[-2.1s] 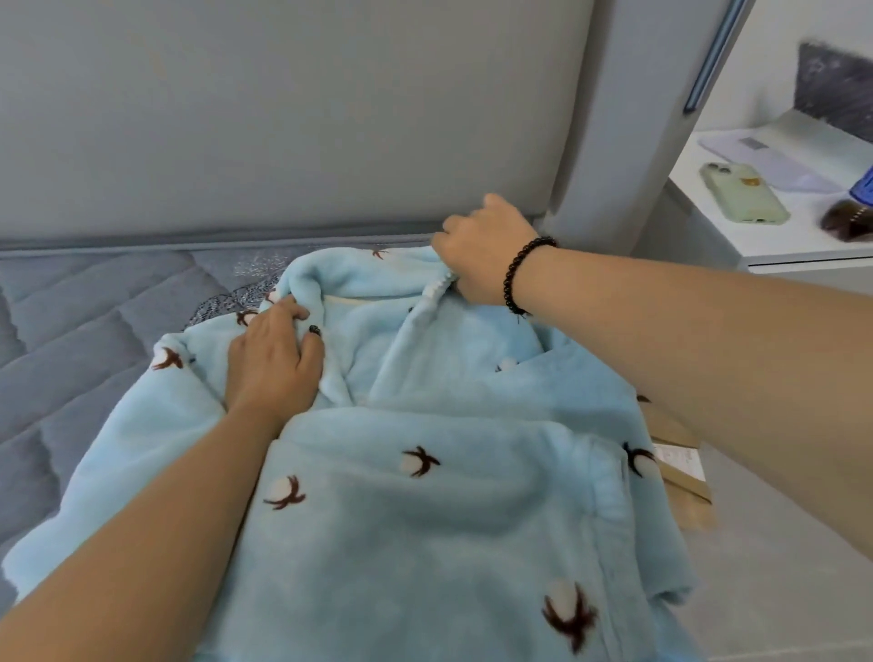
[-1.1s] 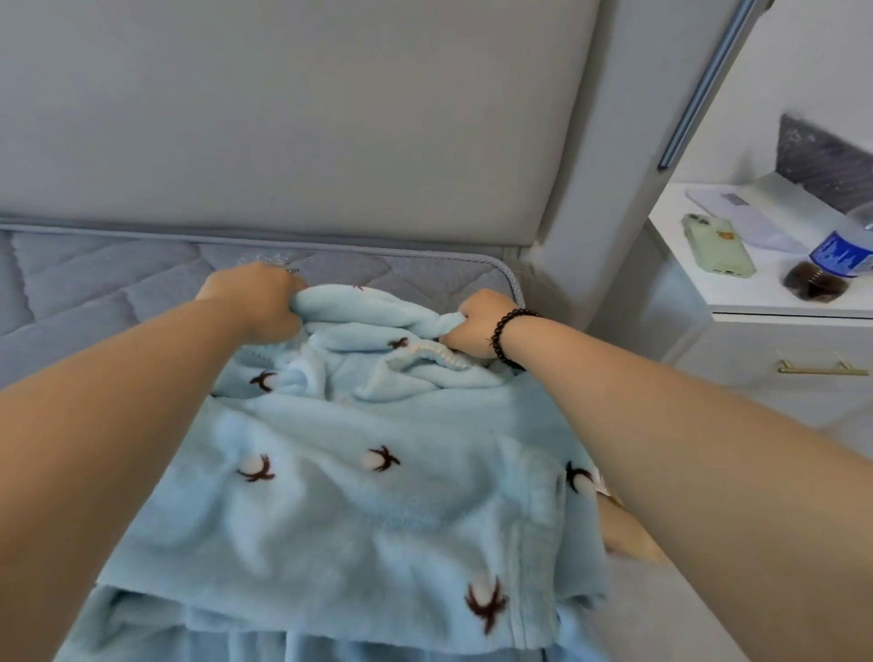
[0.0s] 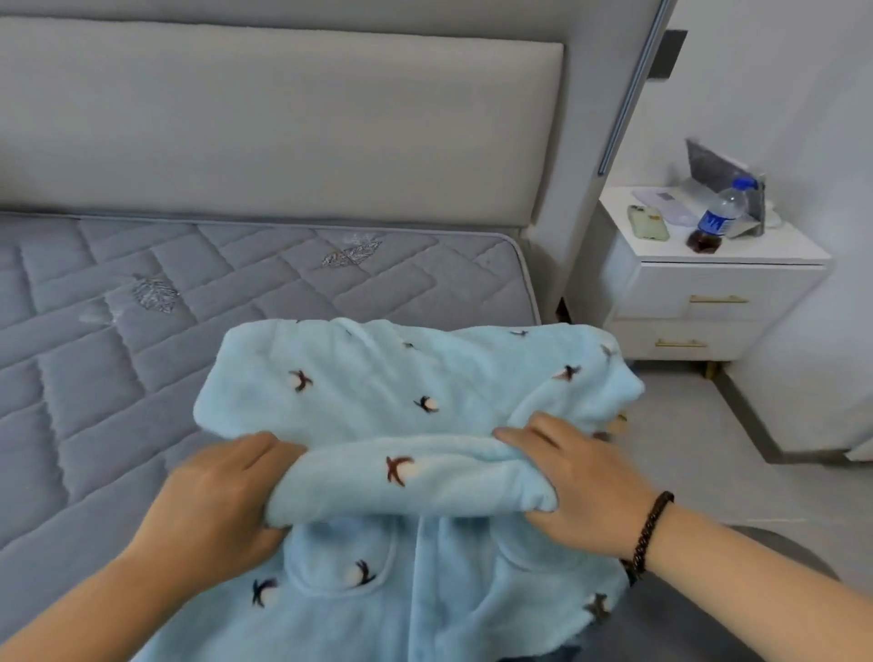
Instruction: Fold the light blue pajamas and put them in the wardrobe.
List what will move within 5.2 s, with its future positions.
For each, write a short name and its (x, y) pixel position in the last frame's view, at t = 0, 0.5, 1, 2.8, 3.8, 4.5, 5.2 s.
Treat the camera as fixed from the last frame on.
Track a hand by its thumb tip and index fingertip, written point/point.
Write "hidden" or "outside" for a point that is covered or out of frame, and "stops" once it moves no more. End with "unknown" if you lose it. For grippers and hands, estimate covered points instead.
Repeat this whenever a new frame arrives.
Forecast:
light blue fleece pajamas: (409, 457) (413, 517) (407, 506) (280, 513) (298, 502) (726, 350) outside
left hand: (281, 500)/(298, 469) (364, 661)/(340, 543) (634, 621)/(595, 579) (94, 564)/(105, 539) (259, 457)/(266, 476) (682, 293)/(651, 299) outside
right hand: (521, 511)/(495, 446) (516, 642)/(494, 539) (545, 405)/(567, 385) (233, 394)/(204, 367) (347, 438)/(346, 430) (860, 308)/(807, 294) outside

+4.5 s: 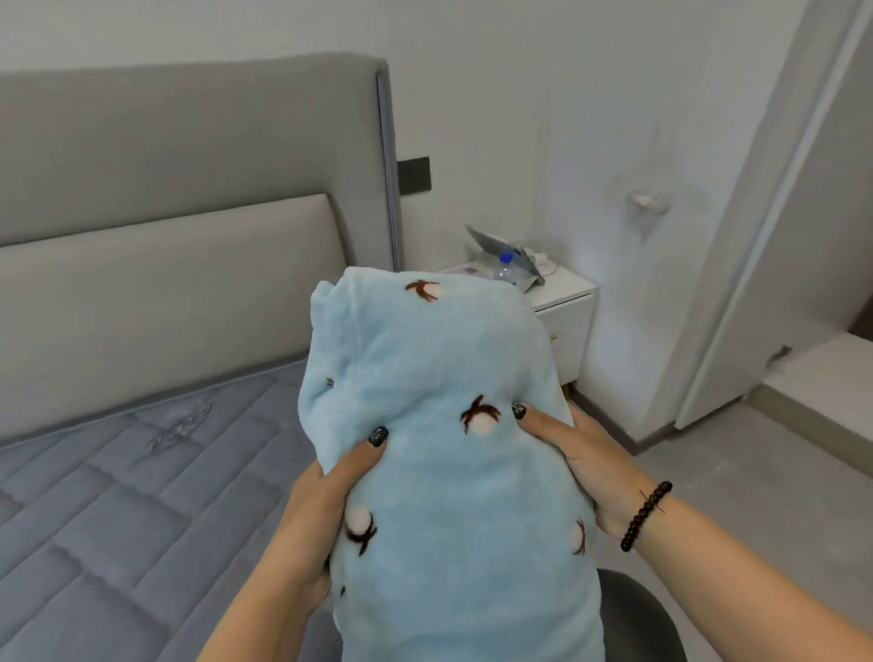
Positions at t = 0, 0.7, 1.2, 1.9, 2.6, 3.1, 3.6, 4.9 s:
light blue fleece pajamas: (450, 471) (817, 288) outside outside outside outside outside outside
left hand: (393, 444)/(397, 436) (770, 264)/(761, 272) outside outside outside unknown
right hand: (512, 413)/(498, 396) outside/(868, 278) outside unknown

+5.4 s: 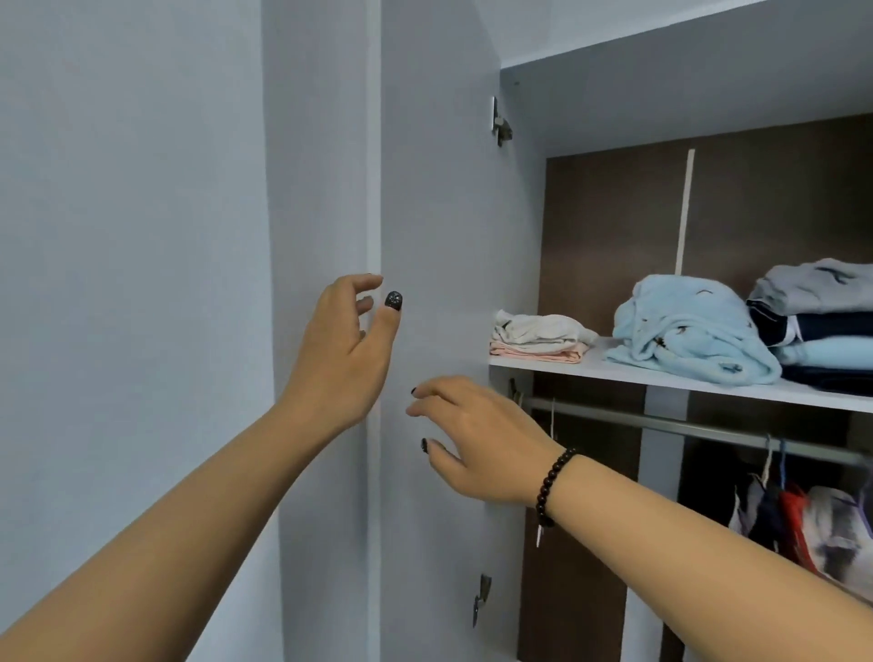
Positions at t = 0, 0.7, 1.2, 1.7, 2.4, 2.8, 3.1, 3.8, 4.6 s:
plain white wardrobe door: (439, 355) (451, 363) (537, 329) (598, 339) (582, 334) (577, 332) (573, 331) (572, 357) (572, 357)
left hand: (392, 295)/(382, 269) (398, 339)/(404, 337) (580, 350)/(534, 289) (703, 348)/(655, 255) (729, 340)/(678, 269) (727, 340)/(681, 271) (727, 339)/(682, 274) (745, 366)/(708, 310) unknown
right hand: (429, 441)/(410, 409) (422, 497)/(388, 460) (572, 537)/(533, 484) (672, 481)/(731, 416) (698, 458)/(708, 407) (696, 451)/(705, 417) (692, 444)/(693, 432) (859, 461)/(837, 434) unknown

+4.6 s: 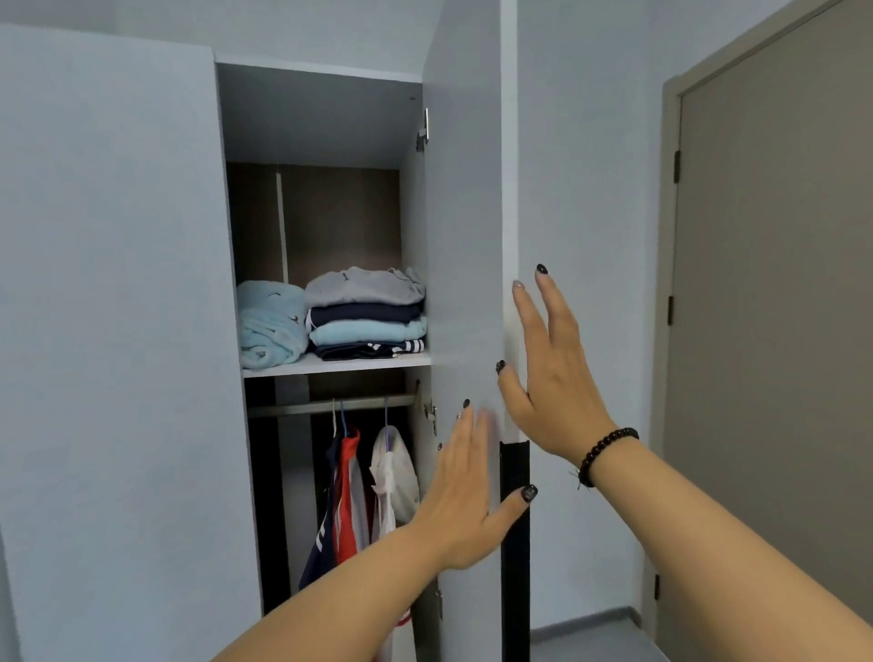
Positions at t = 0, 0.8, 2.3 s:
white wardrobe door with black handle: (471, 369) (451, 386) (380, 371)
left hand: (529, 486)/(477, 408) (476, 510)/(432, 422) (250, 439)/(210, 412)
right hand: (510, 361)/(516, 289) (432, 384)/(427, 327) (232, 362)/(244, 328)

